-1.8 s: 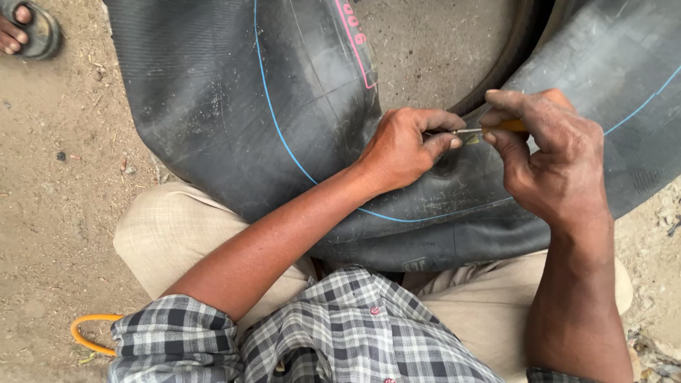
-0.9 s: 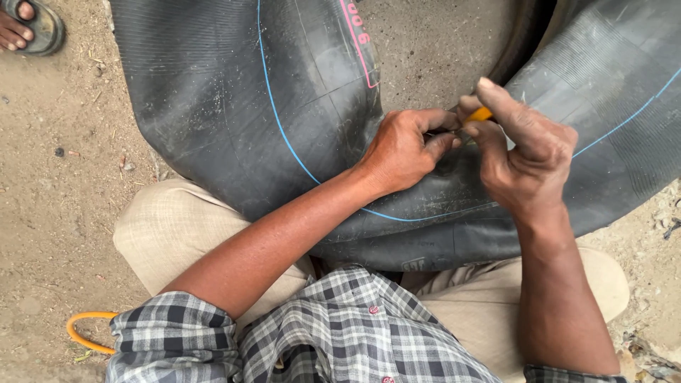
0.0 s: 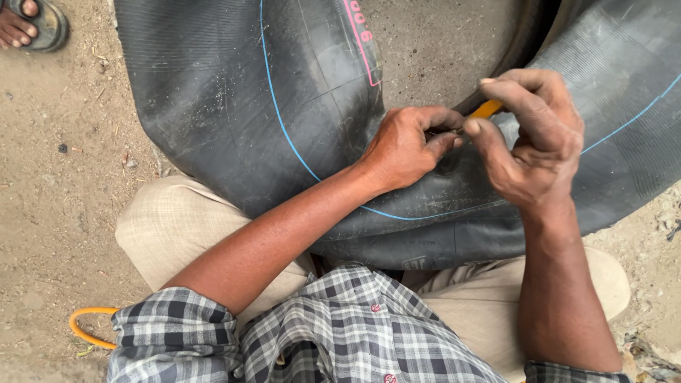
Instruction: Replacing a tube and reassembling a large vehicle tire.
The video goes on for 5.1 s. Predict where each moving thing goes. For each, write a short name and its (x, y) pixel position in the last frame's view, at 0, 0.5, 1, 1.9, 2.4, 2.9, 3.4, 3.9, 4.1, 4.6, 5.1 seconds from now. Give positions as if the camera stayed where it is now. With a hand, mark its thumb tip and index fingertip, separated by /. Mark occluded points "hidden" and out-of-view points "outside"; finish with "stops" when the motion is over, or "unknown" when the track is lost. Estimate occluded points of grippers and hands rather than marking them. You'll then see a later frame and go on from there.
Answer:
left hand: (458, 141)/(463, 126) (455, 142)/(456, 126) (455, 140)/(457, 124) (456, 139)/(458, 126) (453, 136)/(456, 124) (465, 133)/(467, 107) (475, 126)/(466, 118) (473, 127)/(473, 110) (470, 122)/(476, 112) stops
right hand: (462, 117)/(485, 83) (475, 116)/(487, 89) (472, 117)/(492, 76) (473, 118)/(488, 91) (473, 110)/(482, 102) (473, 114)/(485, 82) (488, 110)/(480, 88) (463, 110)/(494, 108) (490, 110)/(489, 87) (470, 102)/(482, 85) (480, 103)/(482, 88)

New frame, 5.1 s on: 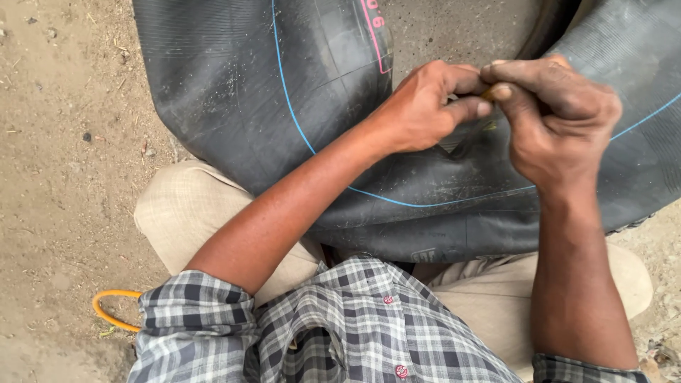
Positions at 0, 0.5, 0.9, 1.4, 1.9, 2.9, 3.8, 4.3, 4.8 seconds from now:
black rubber inner tube with blue stripe: (340, 103) (337, 103) (338, 102) (337, 101) (340, 103) (341, 103) (334, 92) (444, 157) (428, 156)
yellow-handled valve tool: (490, 94) (484, 89) (503, 82) (496, 78) (487, 92) (488, 95) (510, 90) hidden hidden
left hand: (485, 108)/(487, 101) (486, 103)/(492, 93) (495, 109)/(489, 96) (491, 100)/(486, 94) (488, 111)/(483, 89) (462, 128)/(464, 109) (469, 118)/(471, 109) (494, 93)/(496, 81) (331, 68)/(316, 21)
right hand: (491, 86)/(493, 70) (486, 86)/(497, 72) (485, 77)/(505, 82) (472, 85)/(499, 79) (483, 82)/(496, 80) (492, 87)/(491, 82) (525, 80)/(527, 68) (662, 253)/(656, 251) unknown

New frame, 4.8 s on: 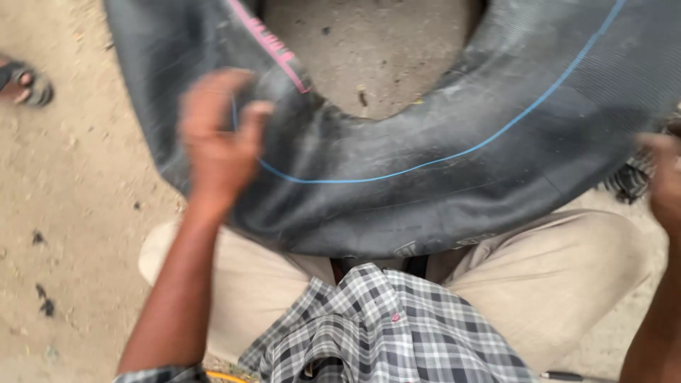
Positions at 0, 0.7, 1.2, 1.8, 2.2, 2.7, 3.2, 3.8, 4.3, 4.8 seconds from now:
black rubber inner tube with blue stripe: (367, 160) (336, 156) (330, 69) (364, 53) (397, 76) (392, 79) (363, 76) (357, 81) (355, 66) (430, 105)
left hand: (267, 109)/(245, 80) (214, 191)/(194, 175) (219, 85)/(207, 81) (282, 83)/(282, 80) (310, 82)/(309, 65) (325, 101)/(315, 84) (326, 120)/(313, 108) (306, 62)/(303, 45) (379, 66)/(385, 61) (429, 61)/(412, 80)

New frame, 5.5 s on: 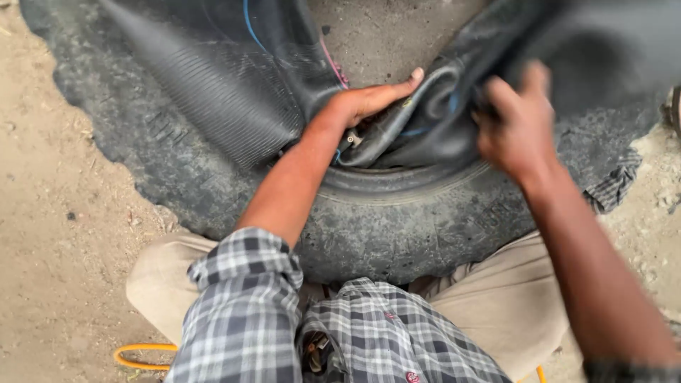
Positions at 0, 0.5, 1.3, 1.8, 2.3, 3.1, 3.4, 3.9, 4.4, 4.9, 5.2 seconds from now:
black rubber inner tube with blue stripe: (415, 117) (410, 115) (422, 109) (323, 94) (322, 95) (317, 92) (329, 101) (318, 78) (322, 81) (342, 84) (336, 87)
left hand: (419, 74)/(408, 102) (406, 145)/(388, 127) (411, 157)/(397, 137) (407, 162)/(400, 141) (401, 168)/(396, 147) (401, 159)/(402, 143) (407, 162)/(410, 150) (362, 160)/(351, 137) (285, 32)/outside (329, 123)/(331, 72) (317, 137)/(311, 70)
right hand: (479, 109)/(486, 92) (438, 149)/(446, 110) (564, 114)/(665, 85) (507, 70)/(567, 34) (468, 55)/(466, 54) (446, 122)/(455, 104) (446, 138)/(459, 121) (357, 69)/(357, 47) (350, 112)/(326, 88) (341, 124)/(332, 107) (344, 148)/(331, 123)

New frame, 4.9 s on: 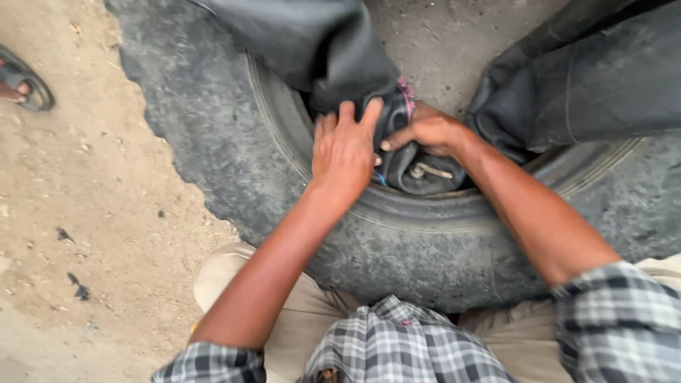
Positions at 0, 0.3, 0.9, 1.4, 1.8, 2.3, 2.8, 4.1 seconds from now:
black rubber inner tube with blue stripe: (388, 106) (382, 109) (373, 108) (357, 98) (357, 88) (337, 91) (341, 96) (344, 102)
left hand: (372, 149)/(375, 99) (361, 160)/(357, 95) (355, 124)/(351, 123) (399, 159)/(409, 143) (394, 172)/(406, 139) (390, 162)/(381, 136) (392, 156)/(397, 150) (387, 165)/(387, 157)
right hand: (386, 146)/(379, 126) (388, 170)/(377, 142) (382, 167)/(392, 151) (418, 167)/(416, 153) (433, 186)/(418, 155) (436, 182)/(439, 157) (435, 181)/(423, 164) (450, 179)/(461, 169)

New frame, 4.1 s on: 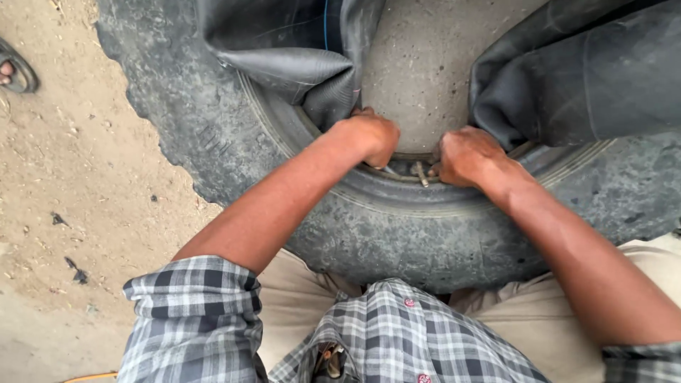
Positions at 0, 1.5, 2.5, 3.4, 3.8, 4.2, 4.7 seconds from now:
black rubber inner tube with blue stripe: (335, 90) (348, 84) (345, 77) (346, 67) (371, 14) stops
left hand: (378, 156)/(379, 147) (314, 48)/(321, 5) unknown
right hand: (441, 169)/(452, 160) (331, 132)/(342, 103) (356, 67)/(352, 62) (334, 112)/(332, 92) (375, 154)/(401, 100) (439, 237)/(476, 185) (444, 228)/(493, 173)

